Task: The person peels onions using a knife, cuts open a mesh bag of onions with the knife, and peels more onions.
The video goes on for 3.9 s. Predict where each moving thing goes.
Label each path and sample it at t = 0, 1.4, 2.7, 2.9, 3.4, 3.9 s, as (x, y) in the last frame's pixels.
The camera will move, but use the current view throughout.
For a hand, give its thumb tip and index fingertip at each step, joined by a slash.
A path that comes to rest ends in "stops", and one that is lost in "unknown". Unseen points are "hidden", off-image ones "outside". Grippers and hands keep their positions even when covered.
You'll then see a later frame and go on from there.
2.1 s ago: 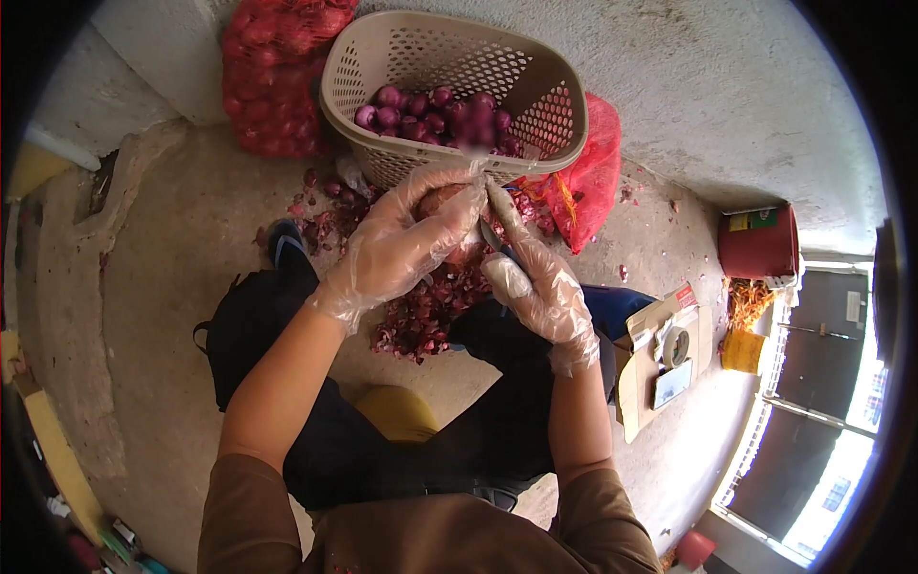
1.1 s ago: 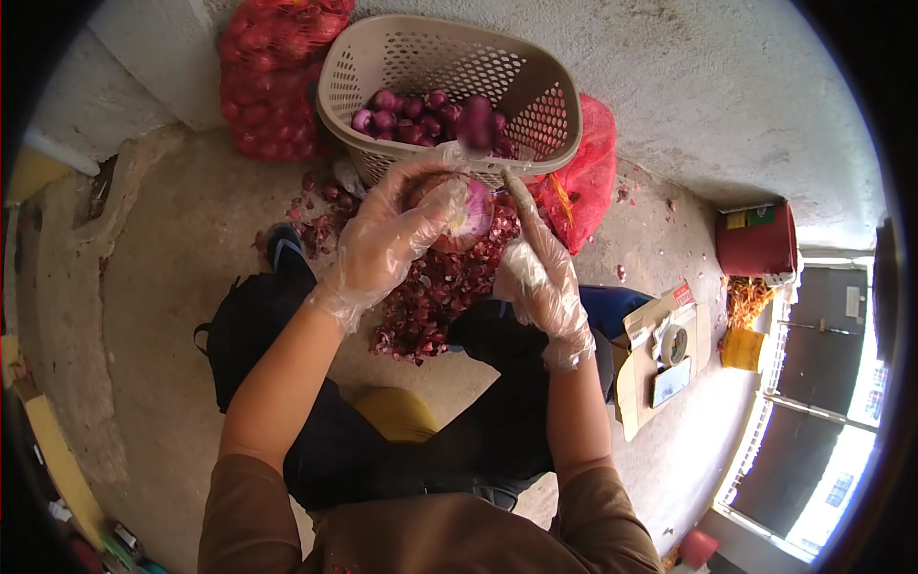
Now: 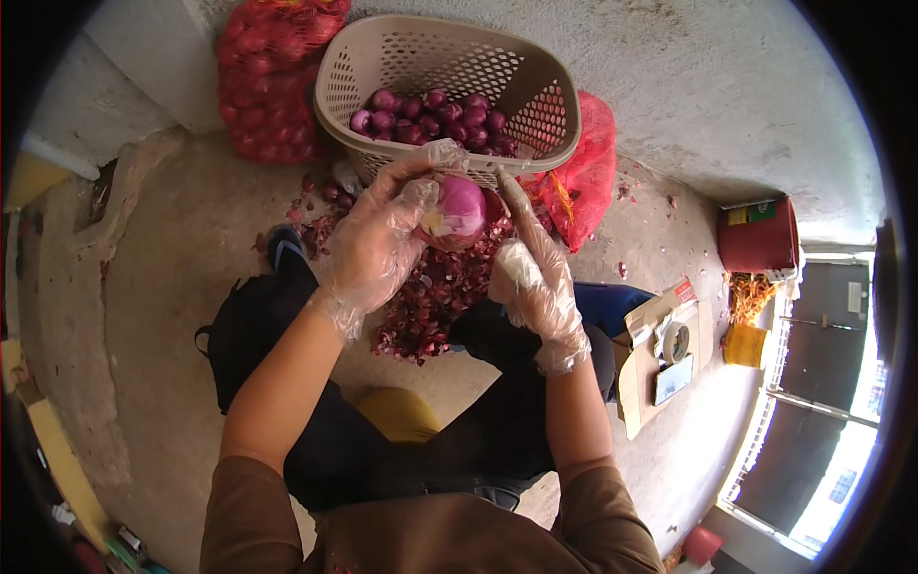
large red onion: (453, 211) (438, 218) (438, 205) (425, 195) (434, 200) (436, 199)
small blue-handled knife: hidden (483, 251) (519, 215) (506, 223) hidden hidden
left hand: (418, 197)/(438, 150) (414, 182)/(453, 175) (410, 179)/(446, 181) (401, 173)/(428, 177) (444, 219)/(428, 165) (440, 198)/(427, 167)
right hand: (498, 249)/(495, 184) (468, 269)/(485, 185) (507, 236)/(507, 190) (496, 242)/(505, 193) (493, 250)/(500, 191) (481, 242)/(490, 202)

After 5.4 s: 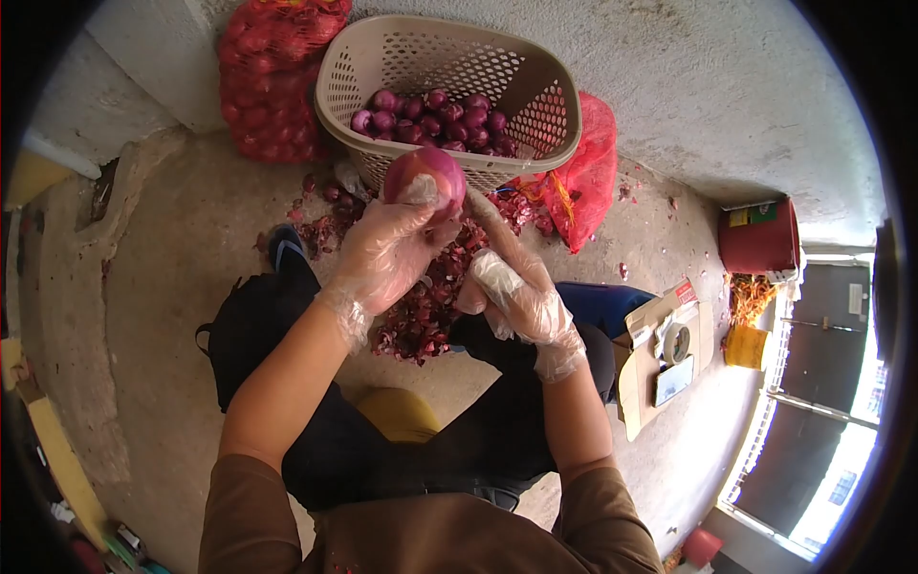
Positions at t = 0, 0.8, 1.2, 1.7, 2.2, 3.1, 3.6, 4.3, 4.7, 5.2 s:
large red onion: (425, 185) (453, 210) (449, 207) (454, 210) (449, 208) (445, 203) (451, 203) (434, 196) (443, 202) (451, 217)
left hand: (421, 195)/(441, 173) (476, 243)/(453, 180) (473, 235)/(444, 178) (476, 238)/(445, 180) (465, 238)/(444, 175) (449, 221)/(435, 165) (449, 213)/(449, 171) (404, 177)/(433, 162) (416, 181)/(438, 167) (425, 199)/(441, 179)
right hand: (480, 262)/(475, 204) (486, 258)/(502, 183) (480, 257)/(494, 187) (508, 230)/(510, 181) (490, 252)/(495, 189) (478, 256)/(502, 175) (493, 243)/(496, 185) (493, 248)/(515, 193) (489, 255)/(506, 194) (490, 256)/(512, 193)

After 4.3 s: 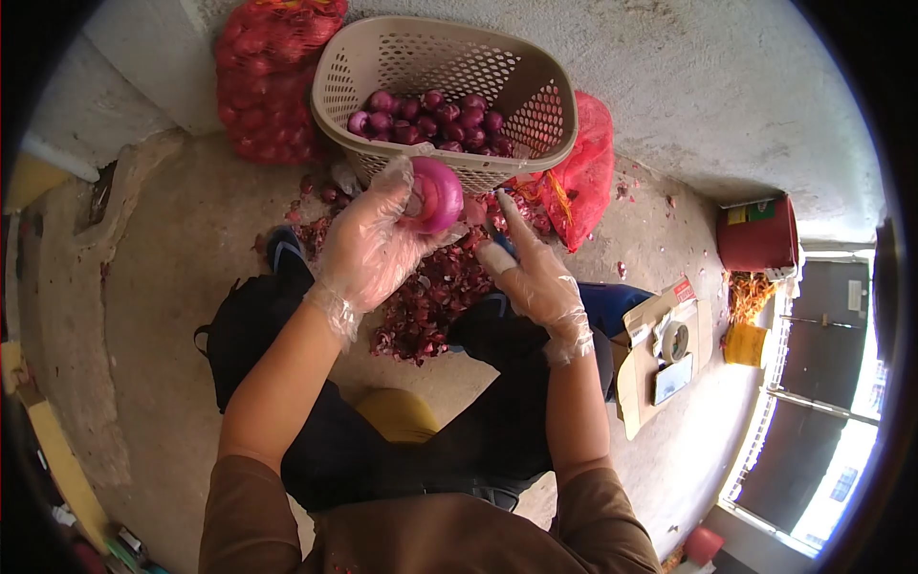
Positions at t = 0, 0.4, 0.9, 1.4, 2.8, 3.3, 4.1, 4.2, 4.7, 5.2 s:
large red onion: (429, 197) (438, 202) (446, 217) (451, 252) (432, 205) stops
left hand: (400, 177)/(428, 162) (411, 181)/(433, 167) (420, 200)/(437, 179) (445, 220)/(459, 215) (410, 177)/(433, 158) (414, 190)/(420, 155) (421, 216)/(420, 161) (415, 206)/(415, 158) (405, 186)/(418, 158) (397, 161)/(442, 176)
right hand: (489, 247)/(511, 193) (485, 255)/(501, 193) (486, 255)/(508, 193) (488, 255)/(509, 195) (495, 252)/(501, 199) (481, 253)/(468, 212) (466, 270)/(467, 199) (469, 266)/(466, 204) (464, 272)/(469, 207) (468, 276)/(475, 215)

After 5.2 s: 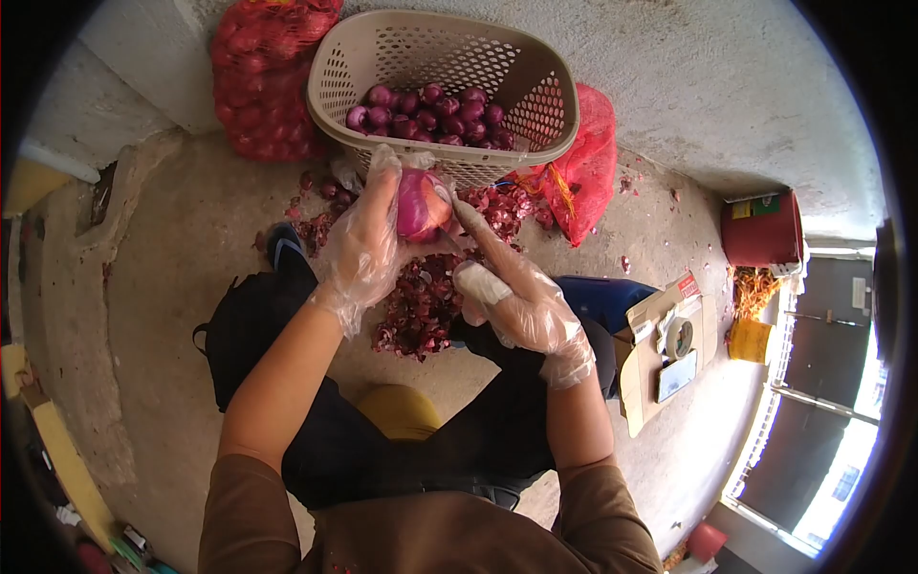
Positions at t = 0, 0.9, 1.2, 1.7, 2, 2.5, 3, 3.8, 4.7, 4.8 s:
large red onion: (422, 205) (426, 224) (424, 227) (416, 223) (416, 222) (420, 221) stops
small blue-handled knife: hidden (467, 261) (467, 263) (484, 256) (480, 266) (465, 260) (460, 238) (458, 253) (455, 238) (459, 235)
left hand: (388, 156)/(436, 170) (410, 171)/(450, 217) (402, 169)/(446, 215) (384, 152)/(432, 192) (392, 160)/(439, 202) (392, 162)/(451, 199) (393, 156)/(440, 195) (389, 156)/(455, 200) stops
right hand: (463, 273)/(471, 210) (474, 279)/(472, 209) (476, 285)/(474, 213) (483, 280)/(476, 219) (478, 285)/(472, 202) (461, 284)/(451, 208) (464, 269)/(456, 203) (457, 282)/(445, 205) (465, 272)/(449, 209) (468, 270)/(452, 210)

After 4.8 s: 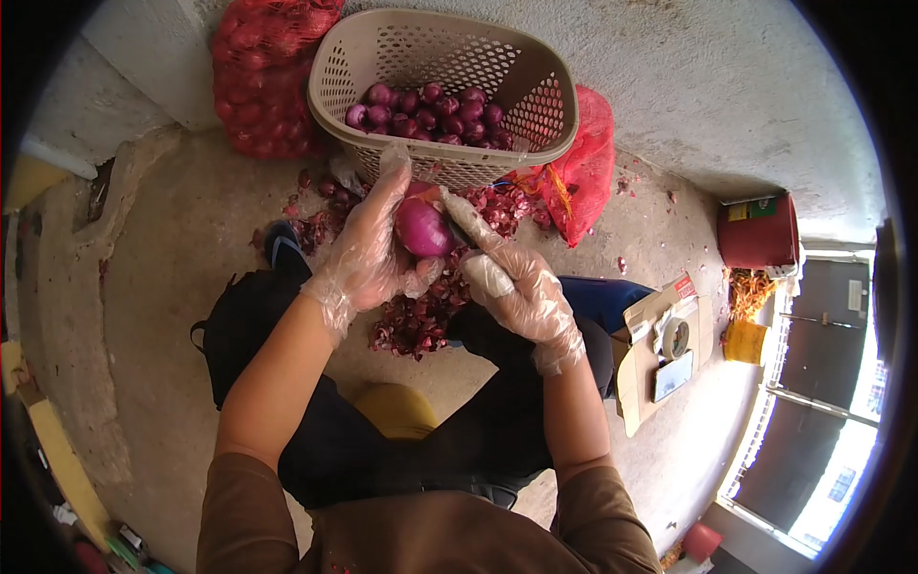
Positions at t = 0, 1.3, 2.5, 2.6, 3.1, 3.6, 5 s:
large red onion: (426, 221) (425, 208) (429, 198) (431, 198) (433, 194) (433, 186) (436, 196)
small blue-handled knife: (460, 234) (533, 204) hidden hidden (501, 304) hidden (483, 250)
left hand: (391, 154)/(454, 195) (391, 164)/(439, 162) (438, 202)/(419, 150) (449, 212)/(421, 150) (449, 217)/(413, 148) (392, 180)/(417, 147) (400, 170)/(438, 161)
right hand: (470, 269)/(454, 209) (528, 228)/(526, 174) (491, 262)/(481, 194) (493, 258)/(482, 192) (490, 269)/(476, 203) (462, 273)/(461, 204) (473, 266)/(498, 174)

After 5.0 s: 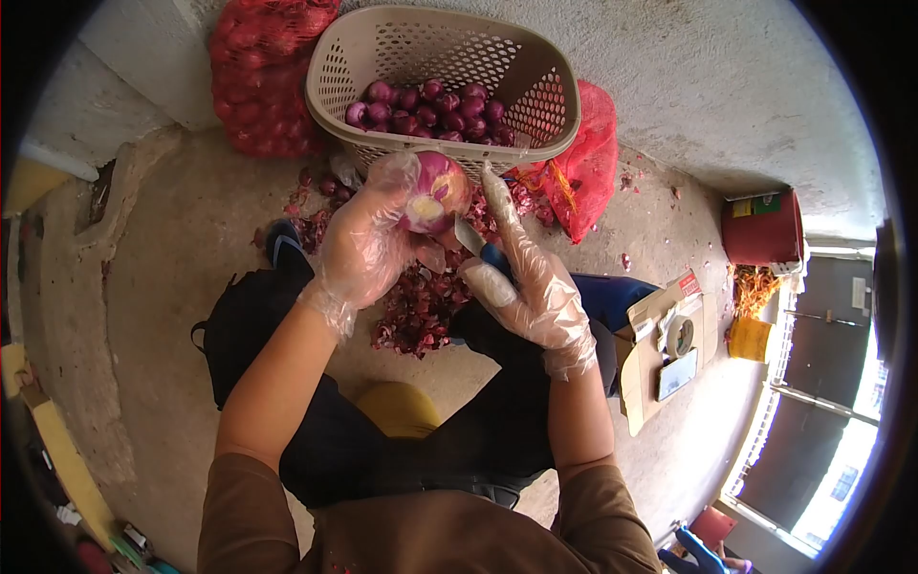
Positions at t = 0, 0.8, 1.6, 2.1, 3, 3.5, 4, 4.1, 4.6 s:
large red onion: (433, 194) (436, 209) (437, 200) (435, 201) (431, 209) (430, 211) (431, 212) stops
small blue-handled knife: (482, 248) (481, 262) (472, 251) (474, 247) (479, 253) (468, 234) (485, 252) (484, 252) hidden
left hand: (395, 168)/(435, 158) (407, 179)/(448, 163) (433, 202)/(428, 148) (435, 208)/(430, 156) (435, 204)/(433, 152) (428, 207)/(432, 164) (422, 199)/(430, 158) stops
right hand: (471, 265)/(497, 170) (473, 290)/(485, 190) (465, 269)/(498, 173) (463, 267)/(487, 172) (470, 276)/(480, 181) (474, 263)/(463, 196) (476, 271)/(488, 176) (474, 277)/(478, 185) (478, 254)/(471, 184)

